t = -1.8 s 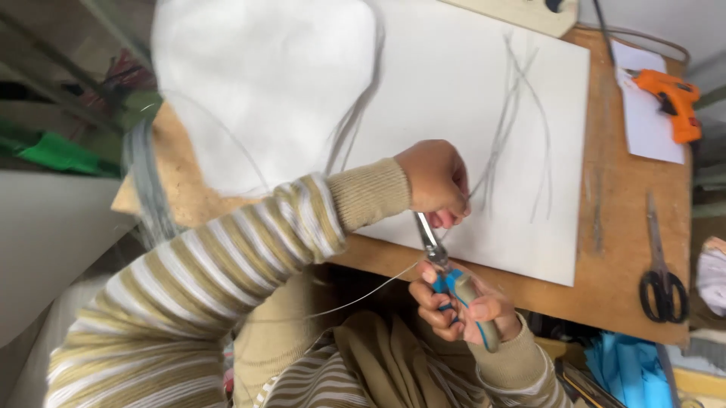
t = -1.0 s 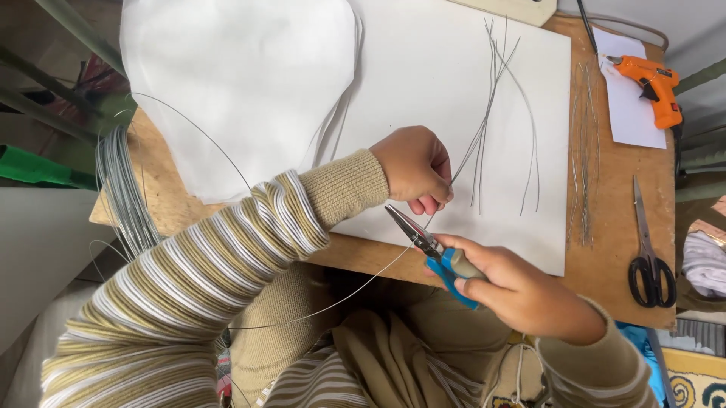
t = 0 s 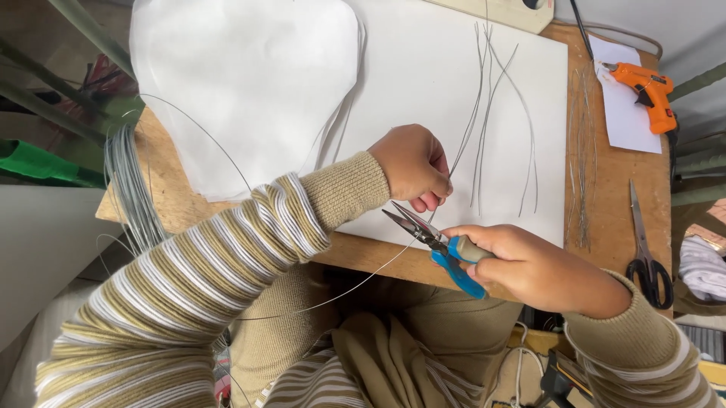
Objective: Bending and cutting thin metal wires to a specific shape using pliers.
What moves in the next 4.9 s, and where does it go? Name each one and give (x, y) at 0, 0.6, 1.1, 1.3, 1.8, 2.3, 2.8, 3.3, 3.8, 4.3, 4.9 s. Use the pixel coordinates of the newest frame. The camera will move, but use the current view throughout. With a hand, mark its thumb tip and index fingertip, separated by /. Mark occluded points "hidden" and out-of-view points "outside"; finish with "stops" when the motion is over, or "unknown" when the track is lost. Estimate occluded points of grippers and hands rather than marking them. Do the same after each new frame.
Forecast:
blue-handled needle-nose pliers: (441, 247) (438, 242) (437, 244) (438, 244) (439, 249) (436, 247) (439, 241) (438, 235) (438, 233) (435, 224) (431, 225)
thin cut wire piece: (467, 134) (460, 130) (458, 137) (455, 134) (458, 136) (454, 143) (458, 121) (454, 114) (449, 109) (451, 103) (444, 98)
long wire strand with coil: (346, 294) (342, 294) (343, 296) (342, 292) (341, 290) (341, 295) (346, 287) (345, 283) (343, 279) (342, 269) (342, 272)
left hand: (447, 192)/(440, 195) (437, 187)/(436, 194) (445, 197)/(438, 194) (440, 191)/(433, 189) (442, 191)/(432, 187) (441, 199)/(432, 189) (443, 181)/(437, 185) (434, 174)/(434, 187) (423, 169)/(431, 186) (431, 157)/(430, 158) (424, 159)/(423, 161)
right hand: (473, 265)/(438, 244) (474, 260)/(435, 235) (473, 262)/(429, 237) (469, 264)/(432, 233) (476, 269)/(436, 237) (469, 266)/(430, 235) (466, 255)/(432, 232) (464, 252)/(436, 229) (462, 254)/(433, 230) (448, 248)/(426, 226) (458, 244)/(441, 225)

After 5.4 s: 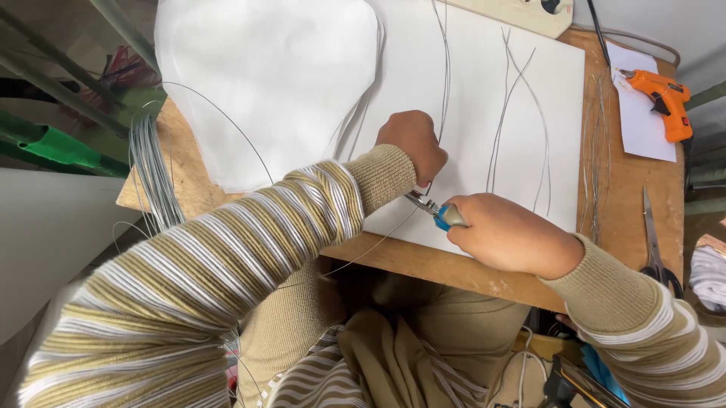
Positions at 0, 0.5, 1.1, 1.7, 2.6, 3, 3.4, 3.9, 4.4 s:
blue-handled needle-nose pliers: (440, 212) (454, 204) (446, 208) (441, 198) (467, 185) (471, 202) (454, 215) (458, 221) (468, 218)
thin cut wire piece: (446, 91) (461, 86) (462, 84) (444, 81) (439, 82) (468, 99) (464, 100) (458, 89) (477, 107)
thin cut wire piece: hidden hidden hidden hidden (438, 80) (467, 97) (463, 97) (457, 87) (479, 105)
long wire strand with coil: (352, 262) (355, 248) (356, 258) (354, 254) (325, 360) stops
left hand: (432, 157)/(429, 163) (442, 141)/(442, 143) (447, 140)/(445, 141) (438, 131)/(436, 133) (446, 128)/(446, 128) (461, 148)/(459, 147) (456, 145)/(455, 143) (456, 138)/(455, 139) (479, 153)/(478, 148)
right hand: (459, 232)/(455, 231) (441, 224)/(454, 214) (454, 230)/(451, 228) (451, 223)/(457, 219) (474, 211)/(483, 196) (479, 231)/(476, 189) (452, 238)/(460, 208) (443, 243)/(462, 213) (465, 213)/(474, 201)

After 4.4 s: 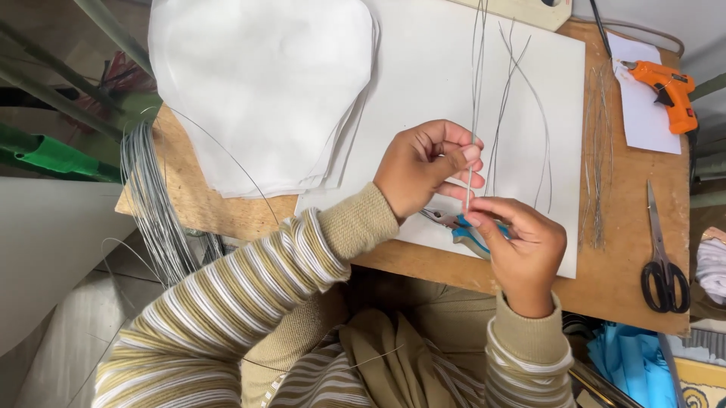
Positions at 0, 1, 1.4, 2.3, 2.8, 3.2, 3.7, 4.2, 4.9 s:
thin cut wire piece: (474, 108) (472, 103) (487, 118) (537, 174) (548, 135) (543, 127) (549, 132) (518, 129) (463, 151)
thin cut wire piece: (476, 105) (471, 100) (488, 116) (538, 173) (551, 133) (546, 126) (550, 129) (521, 125) (468, 134)
left hand: (478, 154)/(477, 149) (481, 160)/(477, 156) (470, 178)/(466, 176) (475, 238)/(476, 238) (463, 239)/(466, 233) (463, 227)/(468, 219) (469, 230)/(473, 223) (472, 217)/(468, 219) (460, 159)/(459, 165)
right hand: (465, 215)/(474, 203) (460, 210)/(472, 206) (459, 219)/(477, 192) (662, 91)/(658, 78) (621, 49)/(593, 56) (626, 27)/(607, 31) (632, 24)/(619, 26) (533, 99)/(524, 96) (469, 128)/(467, 122)

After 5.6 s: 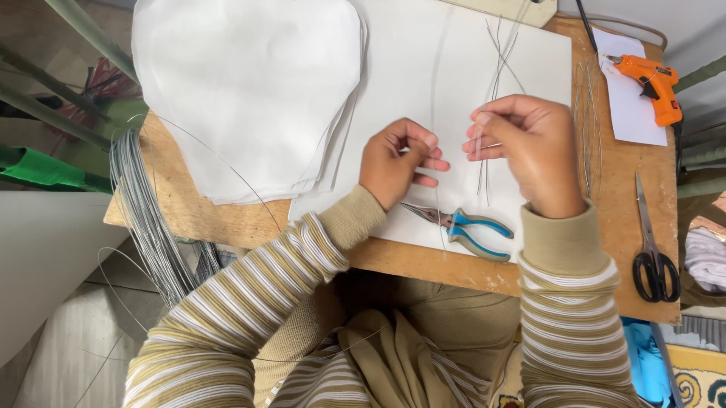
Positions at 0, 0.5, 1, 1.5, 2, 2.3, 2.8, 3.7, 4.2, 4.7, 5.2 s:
thin cut wire piece: (433, 127) (414, 118) (415, 126) (419, 125) (419, 125) (450, 136) (415, 262) (390, 300) (395, 298) (390, 293) (396, 291)
thin cut wire piece: (488, 102) (536, 97) (528, 113) stops
long wire strand with coil: (320, 358) (320, 358) (320, 358) (308, 357) (346, 355) (343, 340) (377, 323) (373, 322) (390, 323) (389, 319) (390, 313)
left hand: (430, 140)/(435, 144) (415, 136)/(414, 140) (415, 136)/(414, 140) (415, 141)/(417, 144) (418, 141)/(417, 142) (434, 159)/(440, 163) (340, 320)/(345, 312) (341, 328)/(345, 325) (423, 284)/(438, 289) (415, 282)/(431, 282) (409, 290)/(428, 273)
right hand: (478, 117)/(475, 114) (542, 97)/(531, 99) (378, 332)/(353, 321) (327, 357)/(319, 361) (399, 334)/(402, 324) (424, 275)/(420, 277) (465, 236)/(462, 235) (471, 241)/(470, 240) (460, 250)/(459, 247) (442, 248)/(438, 235) (458, 239)/(463, 236)

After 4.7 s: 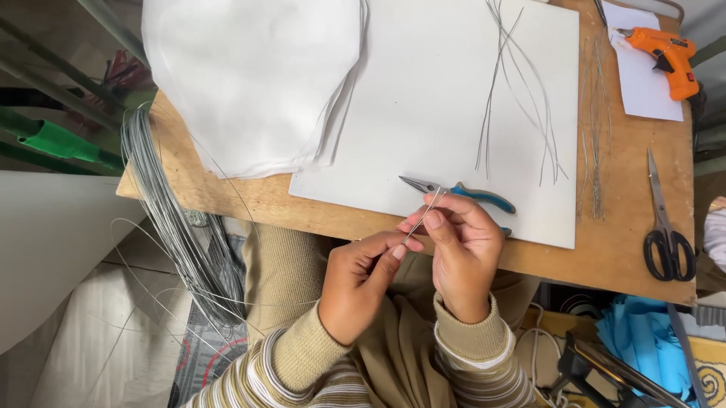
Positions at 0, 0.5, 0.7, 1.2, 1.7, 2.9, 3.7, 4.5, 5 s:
thin cut wire piece: (380, 258) (386, 258) (384, 257) (381, 254) (378, 248) (472, 206) (457, 231) (499, 227) (517, 209)
long wire strand with coil: (369, 270) (372, 267) (370, 266) (369, 262) (365, 255) (376, 227) (361, 244) (400, 243) (410, 216)
left hand: (403, 247)/(420, 248) (398, 256)/(417, 239) (389, 258)/(410, 225) (389, 257)/(418, 235) (385, 254)/(414, 228) (290, 236)/(301, 240) (277, 254)/(272, 238) (345, 246)/(367, 235) (386, 221)/(381, 232)
right hand: (432, 214)/(428, 202) (450, 207)/(454, 204) (449, 203)/(455, 197) (449, 204)/(447, 197) (447, 205)/(468, 165) (604, 172)/(611, 156) (602, 195)/(606, 183) (621, 200)/(623, 189) (638, 207)/(639, 197)

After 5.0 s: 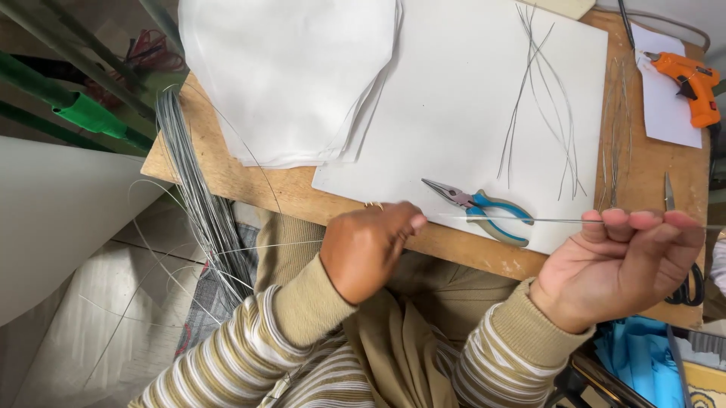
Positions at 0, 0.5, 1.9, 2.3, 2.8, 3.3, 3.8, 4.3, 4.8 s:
thin cut wire piece: (550, 221) (530, 209) (485, 209) (521, 161) (486, 116) (461, 96) (466, 99) (462, 101) (436, 94)
long wire strand with coil: (442, 219) (439, 222) (422, 237) (424, 213) (380, 197) (382, 176) (398, 186) (408, 179) (397, 182)
left hand: (417, 221)/(409, 232) (405, 234)/(410, 236) (390, 254)/(401, 249) (381, 243)/(385, 253) (424, 138)/(460, 161) (434, 103)/(450, 128) (450, 111)/(457, 127) (438, 118)/(450, 136) (425, 116)/(430, 130)
right hand: (671, 229)/(671, 219) (639, 191)/(631, 180) (575, 167)/(554, 165) (622, 90)/(603, 90) (412, 196)/(404, 191) (356, 189)/(337, 208) (388, 189)/(369, 182) (406, 181)/(382, 197) (395, 187)/(376, 198)

